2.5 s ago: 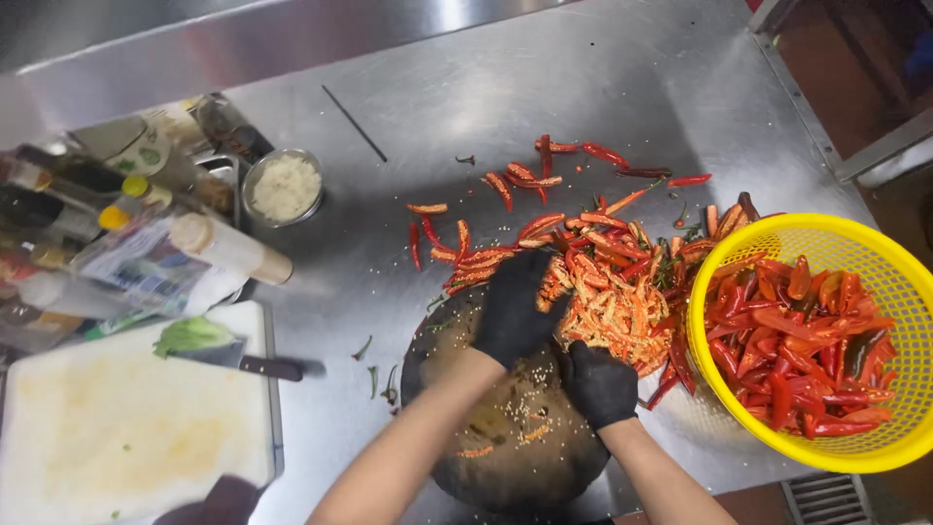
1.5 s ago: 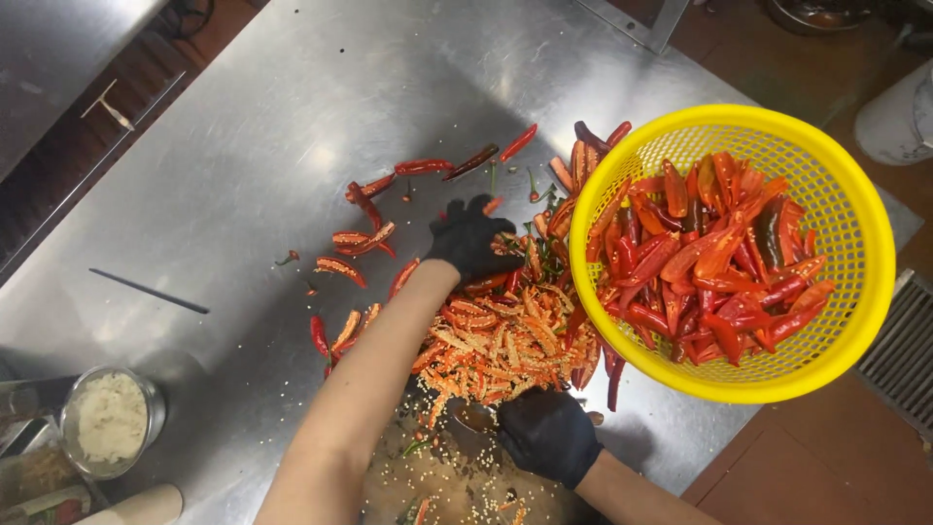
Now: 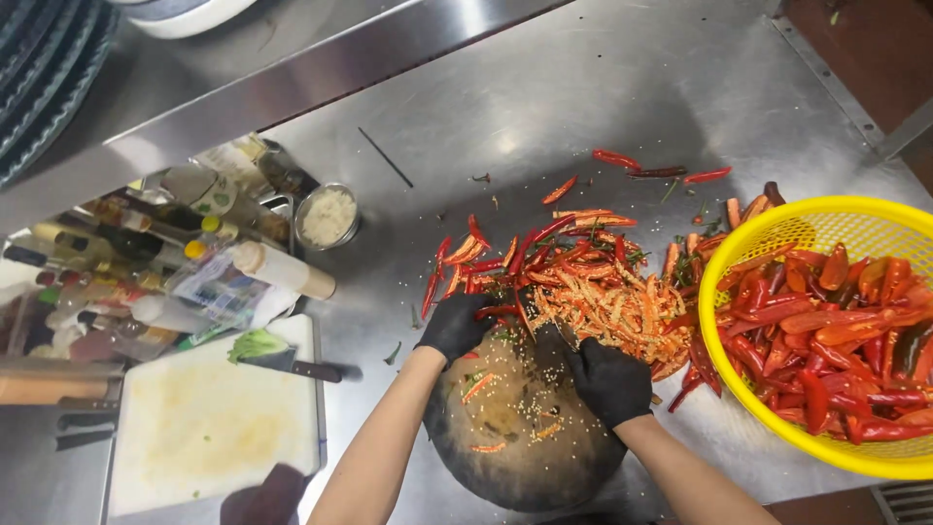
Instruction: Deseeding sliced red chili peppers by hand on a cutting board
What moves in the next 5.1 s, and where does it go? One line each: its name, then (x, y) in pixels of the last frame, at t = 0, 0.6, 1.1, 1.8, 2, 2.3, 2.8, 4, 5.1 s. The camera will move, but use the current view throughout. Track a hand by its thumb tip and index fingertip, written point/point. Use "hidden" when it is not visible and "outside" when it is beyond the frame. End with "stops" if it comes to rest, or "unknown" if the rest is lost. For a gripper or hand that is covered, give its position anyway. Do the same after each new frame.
small dark knife: (551, 347) (553, 347) (579, 328) (559, 341) (562, 339) (568, 338) (576, 328) hidden (534, 375)
split red chili piece: (520, 309) (520, 309) (550, 340) (529, 346) (599, 310) (910, 413) (910, 413) (910, 413) hidden
split red chili piece: hidden hidden hidden hidden hidden hidden hidden (485, 382) (553, 354)
left hand: (497, 321)/(499, 303) (510, 343)/(501, 332) (540, 336)/(524, 328) (515, 364)/(509, 354) (577, 349)/(572, 319) (535, 292)/(530, 275) (521, 320)/(522, 309) (696, 406)/(694, 360) (536, 382)/(530, 386)
right hand: (572, 358)/(589, 356) (572, 355)/(591, 359) (579, 343)/(594, 353) (568, 357)/(580, 358) (571, 363)/(578, 353) (569, 353)/(583, 357) (577, 347)/(588, 356) (597, 350)/(608, 356) (540, 389)/(552, 396)

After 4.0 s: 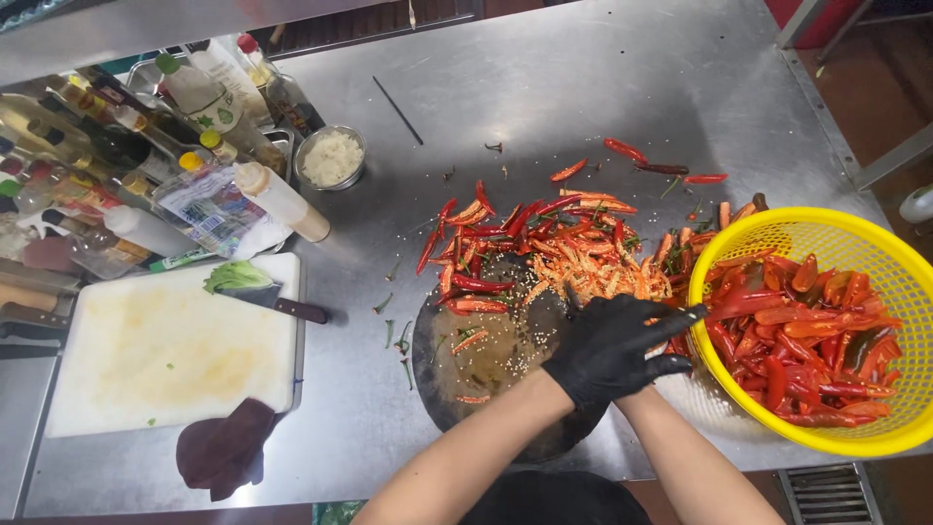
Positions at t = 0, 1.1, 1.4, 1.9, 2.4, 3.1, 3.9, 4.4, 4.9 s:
small dark knife: hidden (526, 333) (520, 343) (528, 328) (546, 309) (550, 309) (553, 310) (533, 324) (569, 297)
split red chili piece: (469, 341) (539, 322) (531, 327) (538, 316) (531, 323) (635, 289) (859, 408) stops
split red chili piece: hidden hidden hidden hidden hidden hidden (488, 313) (546, 323) (524, 320)
left hand: (691, 357)/(694, 318) (522, 344)/(513, 349) (516, 353)/(510, 359) (520, 341)/(508, 338) (519, 351)/(510, 343) (628, 331)/(616, 302) (465, 308)/(456, 302) (528, 336)/(513, 333) (507, 337)/(499, 328)
right hand: (583, 323)/(591, 329) (531, 345)/(540, 355) (535, 350)/(548, 359) (534, 339)/(547, 347) (555, 323)/(559, 325) (577, 330)/(586, 337) (565, 324)/(577, 327) (536, 332)/(545, 338) (588, 313)/(597, 317)

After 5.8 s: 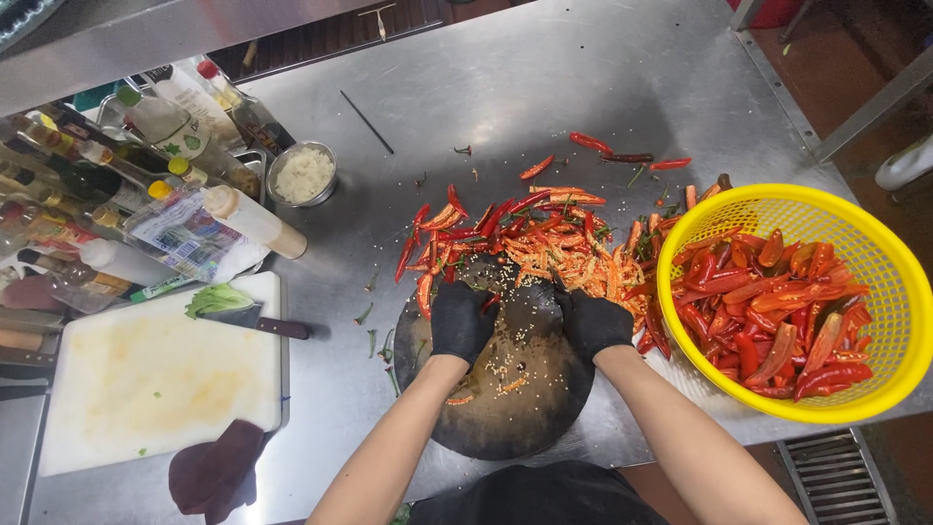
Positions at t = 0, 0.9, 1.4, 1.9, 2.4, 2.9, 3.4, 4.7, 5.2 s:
small dark knife: (542, 299) (497, 337) (535, 296) (531, 302) (527, 304) (505, 310) (495, 336) (532, 303) (540, 290)
split red chili piece: (488, 302) (500, 321) (515, 297) (717, 306) stops
split red chili piece: (424, 295) (424, 295) (424, 295) (424, 295) (434, 294) (496, 327) (512, 322) (875, 373) hidden
split red chili piece: (451, 286) (451, 286) (451, 286) (451, 286) (451, 286) (451, 286) (451, 286) hidden (508, 300)
left hand: (496, 309)/(488, 300) (492, 349)/(480, 346) (498, 314)/(496, 314) (419, 288)/(407, 303) (436, 309)/(417, 296) (501, 342)/(495, 335) (501, 347)/(499, 355) (463, 283)/(450, 283) (499, 314)/(491, 304)
right hand: (557, 296)/(573, 306) (513, 341)/(522, 347) (544, 313)/(556, 315) (539, 306)/(554, 310) (537, 306)/(554, 311) (504, 323)/(521, 338) (509, 358)/(517, 361) (543, 306)/(558, 316) (538, 310)/(554, 322)

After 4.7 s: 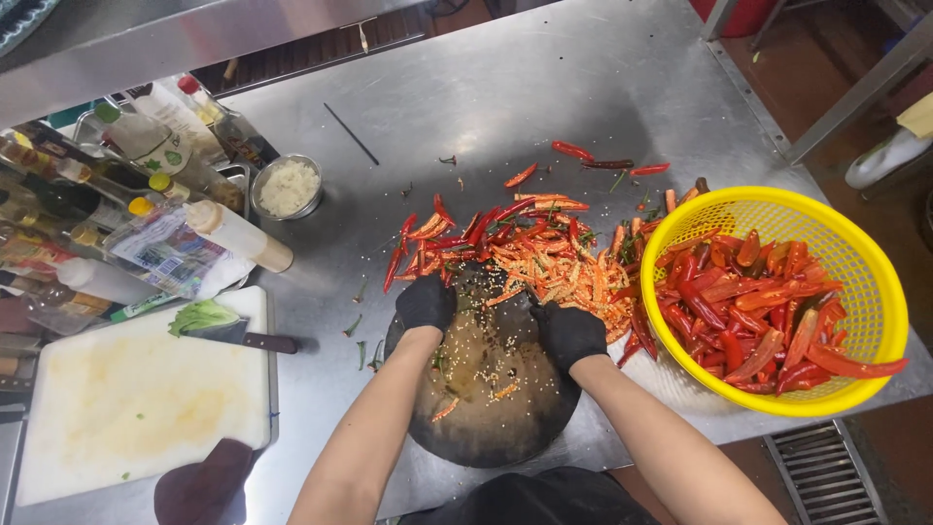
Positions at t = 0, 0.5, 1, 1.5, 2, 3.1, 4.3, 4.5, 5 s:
small dark knife: (522, 309) (530, 296) (495, 343) (521, 330) (535, 301) (516, 315) (472, 366) (512, 326) (508, 321)
split red chili piece: hidden (499, 307) (506, 335) (497, 342) hidden hidden hidden hidden hidden
split red chili piece: hidden (454, 291) (454, 291) (454, 291) (454, 291) (474, 321) (446, 321) (453, 334) (470, 345)
left hand: (454, 291)/(440, 291) (490, 321)/(481, 311) (494, 357)/(494, 364) (477, 364)/(481, 364) (625, 282)/(628, 259) (469, 334)/(464, 329) (443, 344)/(446, 350) (450, 355)/(454, 367) (468, 370)/(468, 377)
right hand: (533, 312)/(549, 320) (528, 315)/(544, 327) (504, 350)/(514, 354) (533, 345)/(525, 337) (535, 337)/(544, 334) (516, 326)/(533, 338) (484, 379)/(495, 381) (519, 338)/(525, 338) (518, 314)/(531, 320)

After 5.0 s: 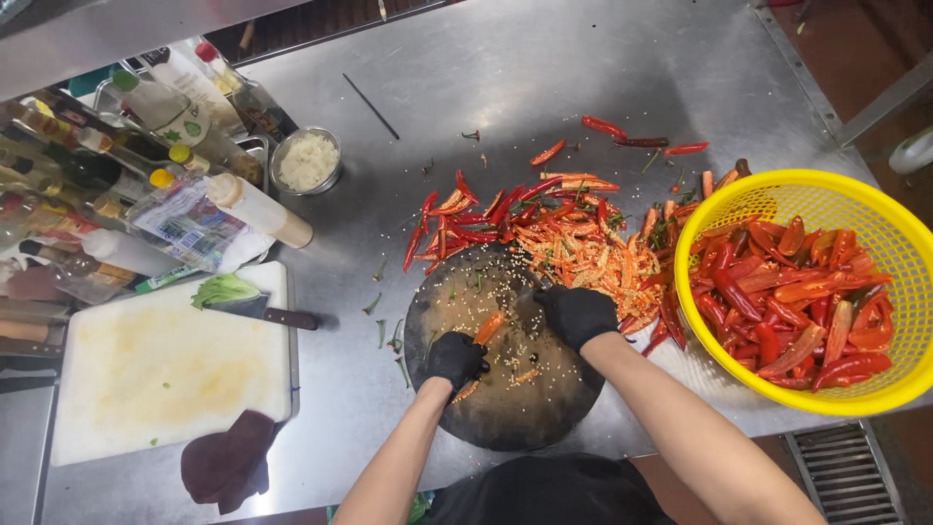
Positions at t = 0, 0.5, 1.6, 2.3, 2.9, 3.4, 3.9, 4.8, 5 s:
small dark knife: (529, 305) hidden (504, 329) (520, 313) (533, 300) (540, 294) (516, 312) (545, 292) (549, 289)
split red chili piece: (490, 328) (823, 263) hidden hidden hidden hidden hidden hidden hidden
split red chili piece: hidden hidden (516, 319) (543, 278) hidden hidden hidden hidden hidden
split red chili piece: hidden hidden (442, 252) (442, 252) (442, 252) (456, 245) (520, 319) (656, 247) (786, 256)
left hand: (487, 353)/(486, 360) (595, 271)/(587, 241) (509, 331)/(499, 340) (525, 296)/(524, 295) (433, 259)/(429, 268) (447, 258)/(437, 263) (509, 345)/(508, 351) (598, 306)/(590, 259) (476, 248)/(476, 237)
right hand: (540, 297)/(553, 304) (530, 306)/(546, 306) (522, 349)/(533, 357) (547, 307)/(559, 305) (546, 301)/(562, 306) (548, 298)/(562, 304) (527, 309)/(523, 312) (567, 302)/(574, 302) (557, 309)/(572, 315)

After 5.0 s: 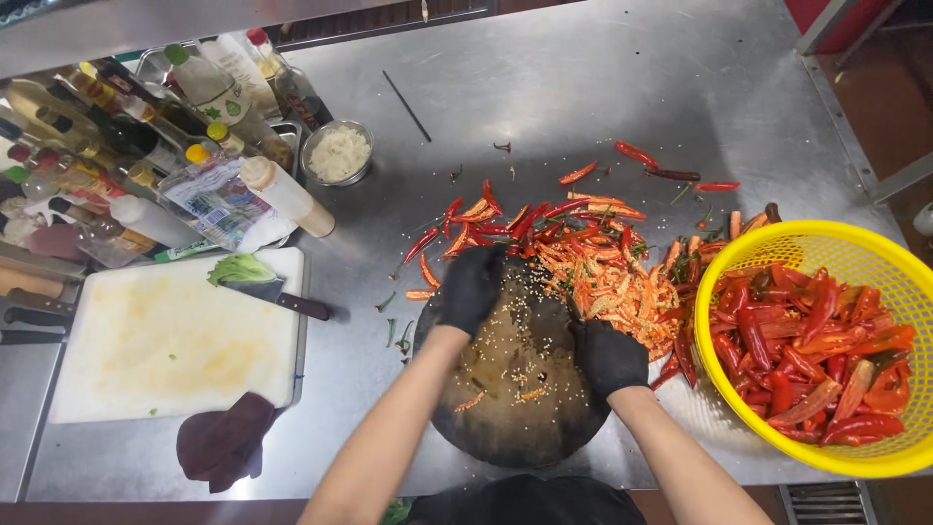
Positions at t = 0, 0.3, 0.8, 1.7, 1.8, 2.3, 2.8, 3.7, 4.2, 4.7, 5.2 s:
small dark knife: (570, 309) (562, 315) (569, 306) (532, 328) (530, 330) (518, 341) (535, 331) (568, 313) (566, 307) (559, 314) (521, 338)
split red chili piece: (429, 271) (429, 271) (464, 293) (524, 329) (519, 333) (526, 332) (584, 294) hidden hidden hidden hidden
split red chili piece: hidden hidden hidden hidden hidden hidden hidden (489, 250) (496, 249) (520, 313) (518, 332)
left hand: (503, 260)/(505, 248) (416, 296)/(418, 266) (413, 302)/(417, 298) (521, 332)/(506, 330) (512, 346)/(506, 351) (503, 347)/(504, 351) (564, 317)/(562, 312) (474, 259)/(480, 242) (493, 259)/(477, 253) (495, 318)/(492, 325) (489, 344)/(491, 352)
right hand: (576, 331)/(589, 339) (572, 326)/(587, 336) (568, 320)/(582, 336) (526, 329)/(543, 343) (528, 331)/(545, 345) (537, 366)/(542, 369) (569, 329)/(582, 337) (567, 314)/(581, 327) (568, 315)/(581, 326) (559, 319)/(567, 332) (536, 357)/(539, 360)

